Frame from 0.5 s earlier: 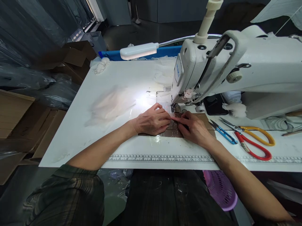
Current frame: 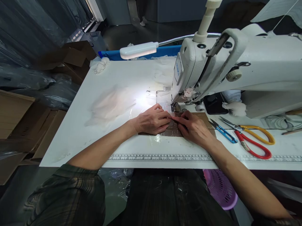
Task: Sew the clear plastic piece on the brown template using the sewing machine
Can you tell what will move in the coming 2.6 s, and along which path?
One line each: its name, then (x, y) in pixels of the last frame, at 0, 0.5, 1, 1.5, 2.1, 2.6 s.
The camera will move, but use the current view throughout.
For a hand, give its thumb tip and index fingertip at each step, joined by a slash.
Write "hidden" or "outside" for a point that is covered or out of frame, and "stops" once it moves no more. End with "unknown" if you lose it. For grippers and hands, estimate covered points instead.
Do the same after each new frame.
clear plastic piece: (173, 127) (173, 126) (171, 123) (170, 121) (168, 117) (166, 115)
left hand: (168, 125)/(169, 125) (167, 125)/(168, 126) (166, 125)/(168, 124) (167, 124)/(171, 118) (168, 121)/(170, 114) (169, 120)/(169, 112)

